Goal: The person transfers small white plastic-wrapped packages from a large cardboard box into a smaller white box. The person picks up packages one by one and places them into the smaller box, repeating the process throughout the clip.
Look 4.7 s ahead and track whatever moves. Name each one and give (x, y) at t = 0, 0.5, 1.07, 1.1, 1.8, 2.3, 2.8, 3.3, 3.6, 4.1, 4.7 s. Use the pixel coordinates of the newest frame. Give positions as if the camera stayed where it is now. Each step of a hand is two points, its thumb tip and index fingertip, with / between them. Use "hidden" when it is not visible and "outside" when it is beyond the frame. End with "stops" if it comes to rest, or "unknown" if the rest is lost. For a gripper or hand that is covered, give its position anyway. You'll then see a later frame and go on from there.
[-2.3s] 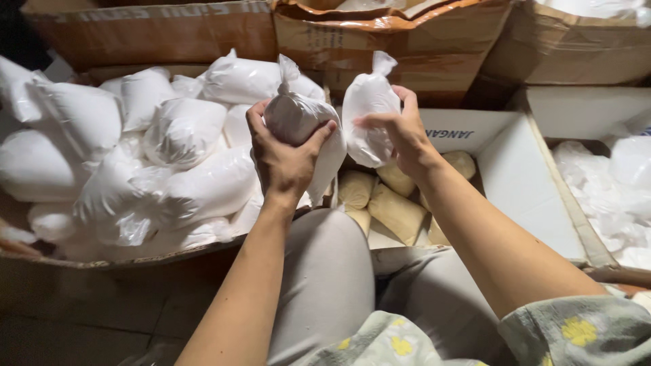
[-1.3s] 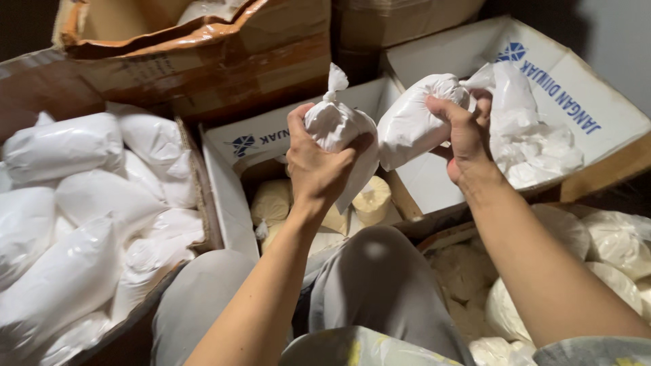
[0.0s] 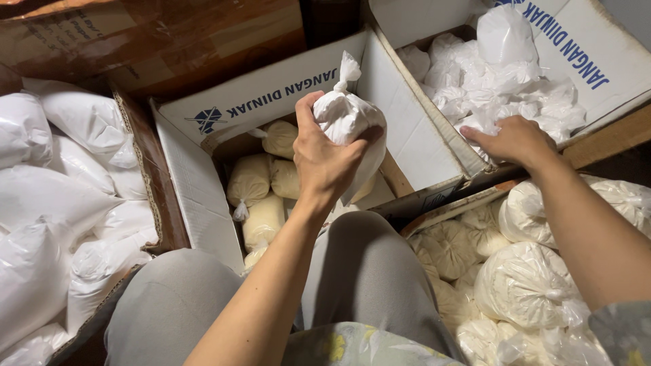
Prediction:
small knotted white powder bag: (488, 137) (492, 146) (483, 152) (482, 153) (481, 150) hidden hidden hidden hidden hidden hidden
small knotted white powder bag: (351, 127) (352, 130) (345, 133) (343, 134) (342, 123) (388, 112) (401, 119) (509, 79) (505, 121) (492, 140) (496, 135)
left hand: (377, 132)/(322, 93) (375, 135)/(322, 97) (371, 141)/(315, 102) (369, 140)/(314, 101) (371, 132)/(315, 93) (410, 142)/(353, 73) (409, 154)/(365, 67) (410, 145)/(374, 84) (403, 144)/(371, 89) (395, 147)/(366, 98) (360, 134)/(337, 94)
right hand: (463, 133)/(497, 134) (457, 123)/(467, 136) (450, 143)/(452, 152) (452, 144)/(455, 152) (455, 118)/(468, 126) (397, 131)/(379, 70) (406, 140)/(388, 97) (516, 69)/(533, 28) (515, 106)/(530, 86) (496, 143)/(493, 122) (513, 127)/(497, 96)

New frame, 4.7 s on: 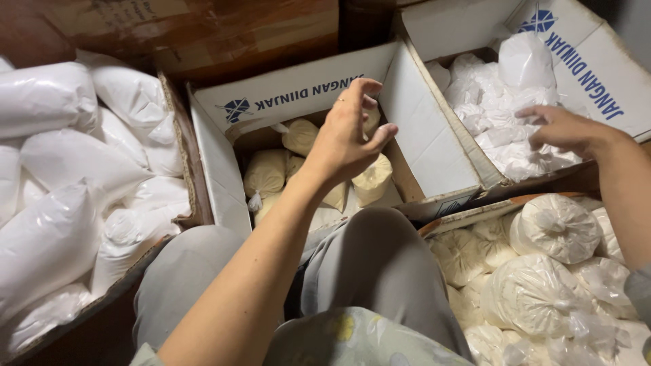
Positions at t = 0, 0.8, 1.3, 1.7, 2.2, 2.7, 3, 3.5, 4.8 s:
small knotted white powder bag: hidden outside outside outside outside (64, 173) (187, 160) (223, 142) (311, 136)
oblong white powder bag: (46, 99) (46, 99) (46, 99) (46, 99) (46, 99) (46, 99) (46, 99) (82, 105) (195, 80)
left hand: (397, 131)/(379, 92) (180, 205)/(155, 180) outside outside outside (0, 240)/outside (73, 196)/(55, 185) (53, 165)/outside (162, 86)/(149, 104)
right hand: (531, 148)/(518, 118) (259, 164)/(247, 136) (19, 258)/outside outside outside (22, 193)/(28, 202) (150, 175)/(153, 168) (193, 152)/(196, 146) (305, 145)/(300, 137)

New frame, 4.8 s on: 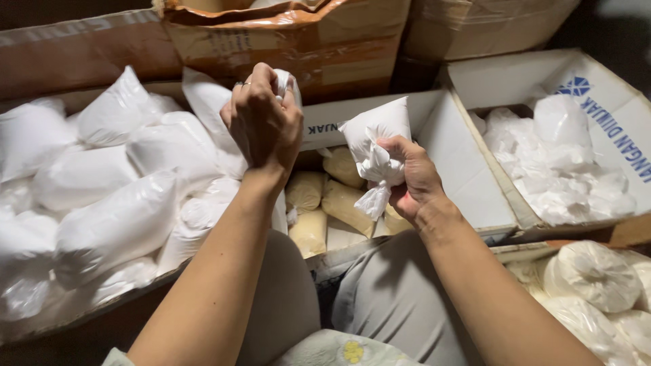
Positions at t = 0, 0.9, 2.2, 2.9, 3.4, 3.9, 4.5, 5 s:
small knotted white powder bag: (378, 140) (474, 159) (533, 198) hidden hidden hidden hidden hidden
oblong white powder bag: (283, 89) (431, 153) (421, 159) (445, 146) (475, 143) (517, 141) (504, 158) (499, 157)
left hand: (291, 80)/(281, 91) (434, 135)/(418, 140) (424, 141)/(408, 147) (448, 137)/(436, 148) (505, 178)/(485, 172) (492, 177)/(473, 174) (483, 164)/(467, 161) (465, 153)/(451, 154)
right hand: (383, 140)/(376, 136) (492, 157)/(489, 152) (497, 183)/(484, 169) (470, 136)/(432, 159) (489, 144)/(474, 146) (535, 138)/(529, 140) (478, 144)/(483, 150) (471, 143)/(467, 150)

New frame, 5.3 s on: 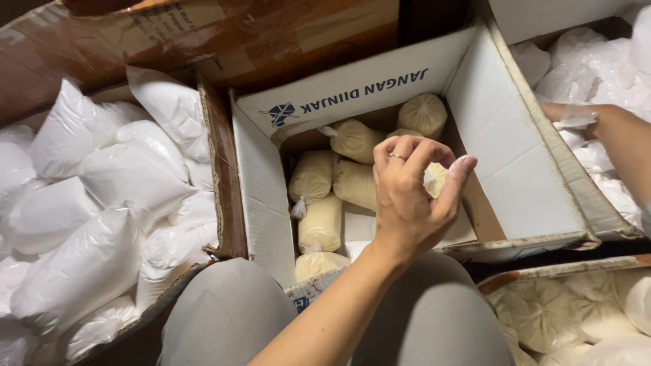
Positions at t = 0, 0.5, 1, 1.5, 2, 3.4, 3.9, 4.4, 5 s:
large white powder bag: (79, 269) (79, 269) (79, 269) (79, 269) (79, 269) (83, 285) (108, 283) (114, 280) (333, 313)
left hand: (471, 162)/(451, 164) (477, 163)/(458, 166) (486, 174)/(463, 180) (415, 202)/(398, 208) (298, 244)/(297, 256) (100, 323)/(24, 297) (104, 292)/(48, 282) (24, 285)/outside outside/(216, 318)
right hand: (523, 111)/(521, 122) (645, 95)/(625, 123) (632, 164)/(633, 213) (637, 122)/(650, 114) (529, 170)/(527, 156) (74, 321)/(90, 290) (97, 351)/(116, 310) outside/(179, 323) outside/(287, 342)

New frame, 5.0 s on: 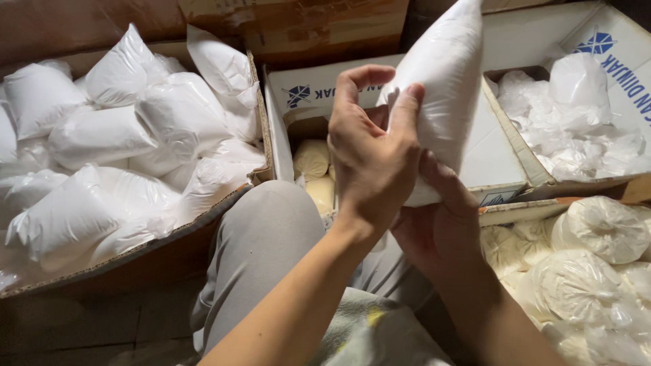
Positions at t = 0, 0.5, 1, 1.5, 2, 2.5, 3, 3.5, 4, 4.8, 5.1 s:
large white powder bag: (432, 102) (513, 140) (514, 174) (495, 141) (511, 110) (512, 84) (507, 74) (491, 66) (482, 65) hidden hidden
left hand: (412, 88)/(387, 72) (534, 140)/(458, 109) (558, 166)/(508, 144) (508, 109)/(485, 109) (501, 77)/(466, 86) (500, 73)/(474, 75) (484, 93)/(463, 85) (468, 92)/(448, 86) (468, 94)/(450, 88) (471, 83)/(456, 76) (446, 94)/(434, 86)
right hand: (434, 157)/(396, 130) (491, 206)/(494, 178) (514, 233)/(531, 192) (509, 190)/(544, 153) (525, 132)/(510, 124) (522, 114)/(512, 110) (524, 74)/(545, 68) (482, 59)/(500, 52) (478, 61)/(474, 57) (539, 78)/(541, 74) (518, 89)/(521, 85)

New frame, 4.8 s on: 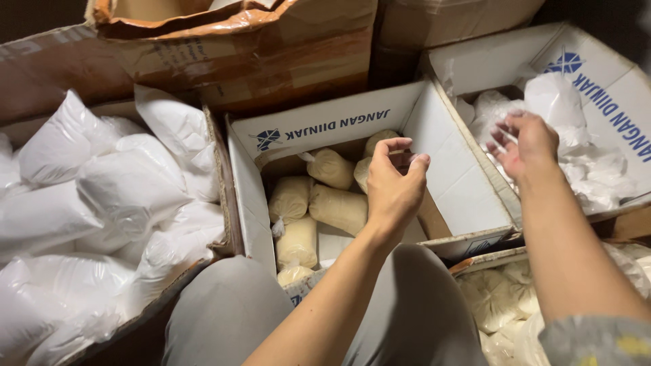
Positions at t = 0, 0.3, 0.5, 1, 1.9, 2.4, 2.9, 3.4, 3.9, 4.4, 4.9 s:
wrinkled white powder bag: (31, 310) (31, 310) (31, 310) outside (35, 284) (128, 233) (222, 200) (230, 199) (254, 201) (316, 196) (331, 191)
plump white powder bag: (173, 259) (173, 259) (173, 259) (173, 259) (173, 259) (173, 259) (193, 252) (192, 251) (187, 251) (183, 255) (153, 243)
left hand: (423, 158)/(407, 144) (389, 185)/(377, 169) (304, 215)/(286, 194) (99, 299)/(6, 296) (26, 297)/outside (42, 248)/(86, 215) (181, 269)/(159, 241) (200, 283)/(160, 241) (179, 285)/(153, 241) (190, 287)/(164, 256) (164, 250)/(144, 222)
right hand: (508, 119)/(510, 113) (482, 149)/(485, 143) (393, 159)/(392, 149) (176, 248)/(174, 232) (82, 295)/(103, 252) (164, 213)/(148, 229) (254, 201)/(248, 195) (266, 201)/(256, 197) (293, 205)/(283, 198) (356, 205)/(342, 196) (374, 199)/(359, 192)

